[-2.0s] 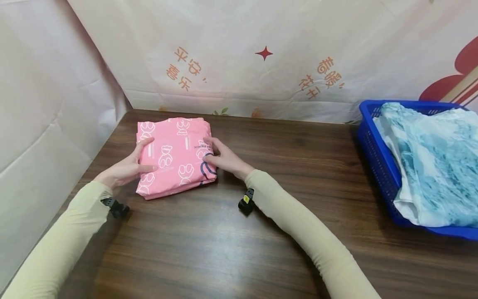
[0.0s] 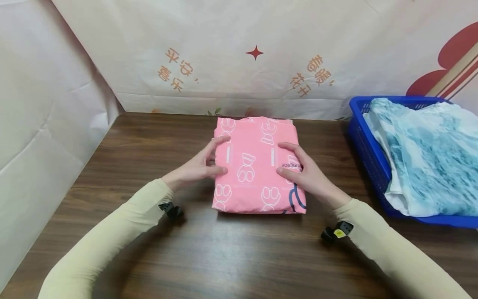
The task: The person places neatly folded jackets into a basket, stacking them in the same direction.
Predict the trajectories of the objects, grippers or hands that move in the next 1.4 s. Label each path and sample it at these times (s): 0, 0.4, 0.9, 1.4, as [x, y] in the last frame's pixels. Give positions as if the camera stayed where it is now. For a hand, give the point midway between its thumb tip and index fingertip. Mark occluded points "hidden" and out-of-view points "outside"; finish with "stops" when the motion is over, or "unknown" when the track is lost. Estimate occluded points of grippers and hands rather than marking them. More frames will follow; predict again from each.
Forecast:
folded pink patterned jacket: [258, 165] [283, 172] [303, 173] [330, 171]
left hand: [236, 153] [260, 160] [277, 159] [299, 154]
right hand: [286, 155] [313, 164] [334, 165] [365, 162]

